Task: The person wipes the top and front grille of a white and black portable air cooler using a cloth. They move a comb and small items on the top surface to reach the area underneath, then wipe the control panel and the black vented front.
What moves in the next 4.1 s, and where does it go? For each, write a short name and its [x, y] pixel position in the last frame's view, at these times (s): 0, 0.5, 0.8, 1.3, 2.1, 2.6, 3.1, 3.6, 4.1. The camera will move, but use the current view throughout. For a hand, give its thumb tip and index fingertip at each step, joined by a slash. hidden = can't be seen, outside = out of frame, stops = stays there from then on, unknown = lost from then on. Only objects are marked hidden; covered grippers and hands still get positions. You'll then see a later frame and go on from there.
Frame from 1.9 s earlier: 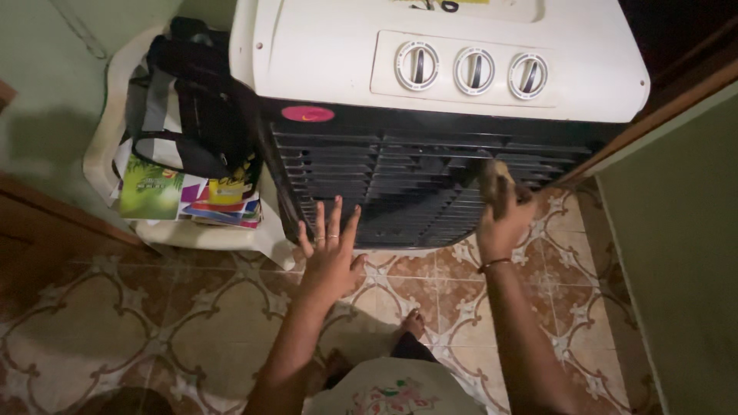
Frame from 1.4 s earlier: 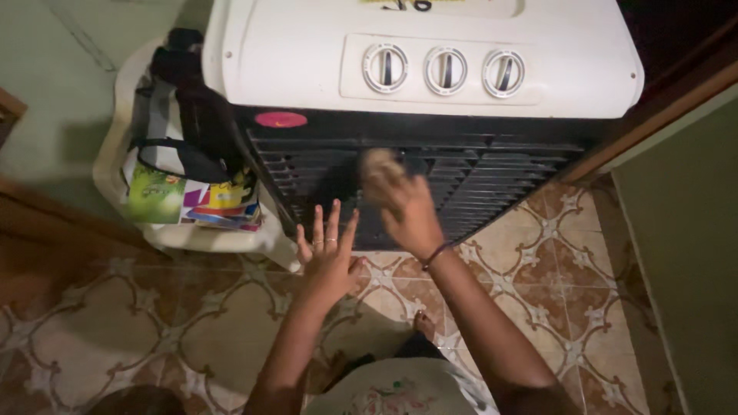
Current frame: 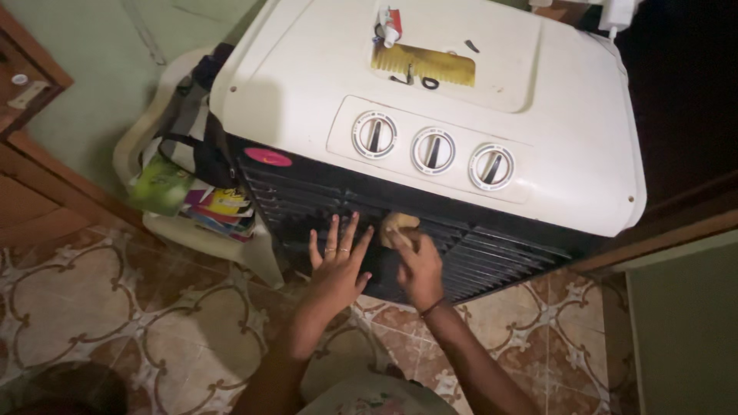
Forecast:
brown cleaning cloth: [398, 228] [366, 226] [376, 235] [433, 260] [445, 239] [370, 228] [347, 217] [311, 202] [338, 206]
left hand: [369, 275]/[371, 229] [357, 282]/[352, 239] [357, 284]/[355, 243] [333, 294]/[338, 247] [319, 299]/[325, 250] [303, 287]/[308, 241] [290, 283]/[290, 238] [264, 283]/[256, 239] [277, 282]/[276, 247]
right hand: [408, 259]/[391, 229] [370, 257]/[352, 231] [374, 270]/[371, 248] [416, 274]/[447, 254] [436, 248]/[454, 231] [364, 237]/[371, 217] [339, 233]/[352, 213] [314, 214]/[312, 190] [336, 205]/[344, 196]

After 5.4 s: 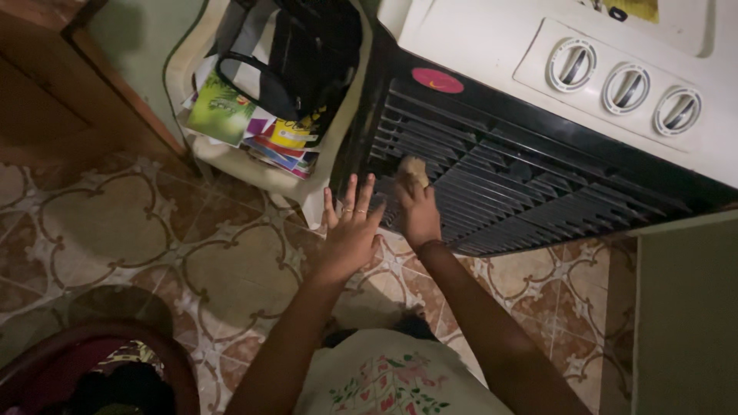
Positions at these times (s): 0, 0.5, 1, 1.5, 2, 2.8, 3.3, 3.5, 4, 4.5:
brown cleaning cloth: [413, 174] [400, 160] [426, 176] [424, 178] [431, 183] [552, 225] [531, 220] [536, 219] [536, 226] [447, 207]
left hand: [378, 237]/[382, 204] [373, 231]/[375, 186] [386, 225]/[386, 181] [400, 241]/[408, 201] [423, 252]/[435, 213] [520, 295]/[525, 261] [485, 289]/[495, 259] [471, 285]/[484, 252] [416, 265]/[424, 222] [381, 258]/[379, 212]
right hand: [404, 205]/[395, 182] [409, 187]/[402, 169] [431, 194]/[429, 186] [432, 191]/[433, 175] [442, 206]/[442, 194] [550, 251]/[544, 229] [539, 221]/[544, 215] [535, 220]/[553, 217] [521, 229]/[537, 229] [444, 225]/[445, 204]

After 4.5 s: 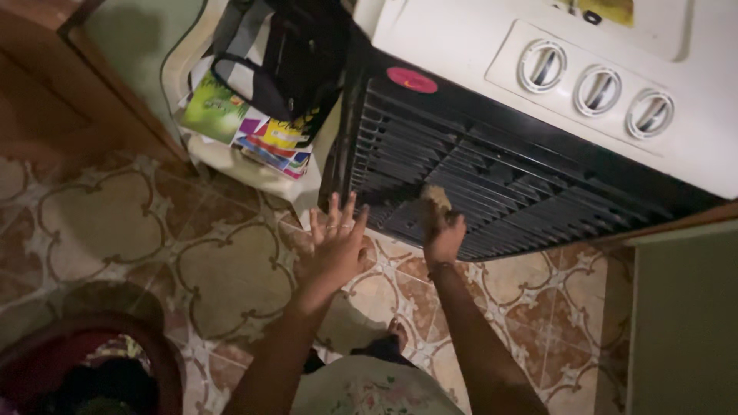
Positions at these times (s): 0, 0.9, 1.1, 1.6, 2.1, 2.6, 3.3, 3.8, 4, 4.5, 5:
brown cleaning cloth: [435, 204] [431, 194] [442, 200] [484, 226] [418, 229] [590, 188] [431, 151] [467, 81] [383, 155] [473, 32] outside
left hand: [366, 254]/[365, 208] [406, 240]/[389, 202] [397, 241]/[389, 210] [393, 249]/[395, 211] [394, 247]/[401, 202] [401, 246]/[412, 199] [406, 250]/[407, 205] [396, 243]/[394, 191] [393, 244]/[387, 205] [398, 247]/[395, 197] [387, 185]/[370, 129]
right hand: [431, 222]/[432, 201] [431, 200]/[445, 194] [465, 192]/[465, 194] [475, 226]/[501, 222] [418, 257]/[432, 238] [563, 213]/[607, 211] [428, 171]/[450, 128] [450, 112]/[468, 61] [376, 174]/[370, 153] [440, 71]/[471, 12] [441, 7]/outside

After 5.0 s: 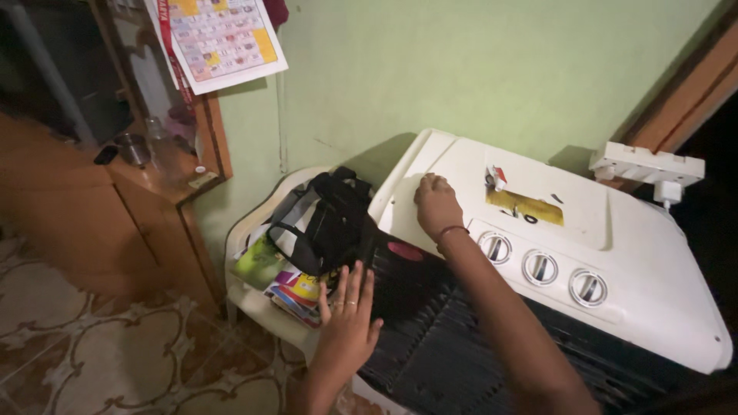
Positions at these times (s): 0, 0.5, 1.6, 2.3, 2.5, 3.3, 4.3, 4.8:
brown cleaning cloth: [428, 184] [433, 175] [457, 206] [462, 146] [460, 147] [572, 239] [622, 255] [593, 205]
left hand: [381, 318]/[367, 273] [375, 329]/[361, 281] [415, 281]/[416, 221] [435, 270]/[414, 205] [431, 268]/[410, 204] [422, 260]/[417, 208] [608, 253]/[593, 214] [601, 248]/[576, 210]
right hand: [421, 196]/[426, 179] [421, 185]/[423, 177] [449, 232]/[451, 213] [458, 151]/[456, 155] [456, 153]/[455, 155] [577, 260]/[574, 240] [634, 283]/[618, 258] [603, 221]/[592, 212]

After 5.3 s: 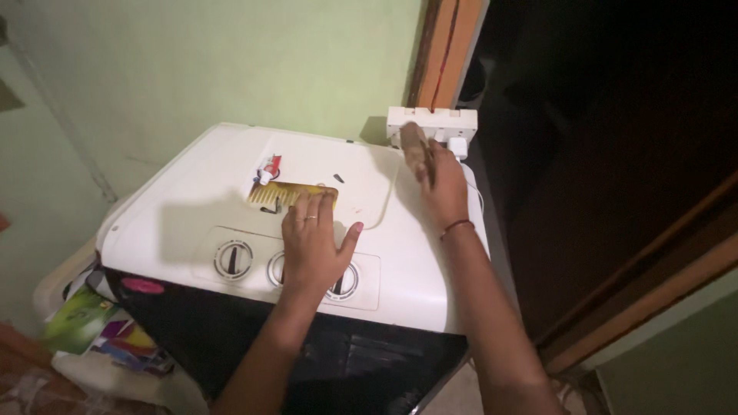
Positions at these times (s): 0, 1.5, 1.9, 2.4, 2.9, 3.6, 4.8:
brown cleaning cloth: [416, 152] [361, 190] [363, 191] [380, 192] [377, 196] [377, 196] [277, 133]
left hand: [359, 225]/[330, 192] [346, 233]/[331, 203] [345, 232]/[331, 205] [343, 234]/[329, 214] [345, 233]/[332, 214] [344, 241]/[332, 210] [158, 174]/[144, 167]
right hand: [421, 165]/[430, 140] [376, 208]/[379, 176] [380, 212]/[377, 181] [387, 194]/[405, 172] [386, 194]/[399, 169] [374, 207]/[391, 177] [272, 149]/[270, 121]

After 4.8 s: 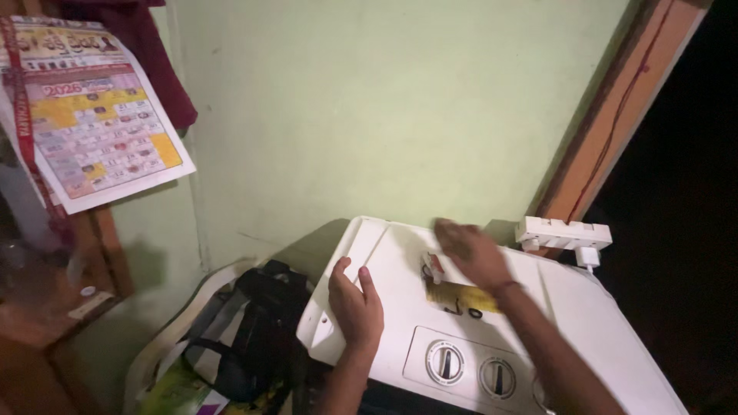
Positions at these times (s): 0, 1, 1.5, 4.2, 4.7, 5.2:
brown cleaning cloth: [452, 237] [392, 293] [402, 291] hidden hidden hidden
left hand: [364, 269]/[345, 259] [382, 283]/[360, 268] [380, 283]/[360, 271] unknown
right hand: [446, 251]/[445, 226] [404, 328]/[393, 296] [400, 320]/[400, 291] unknown

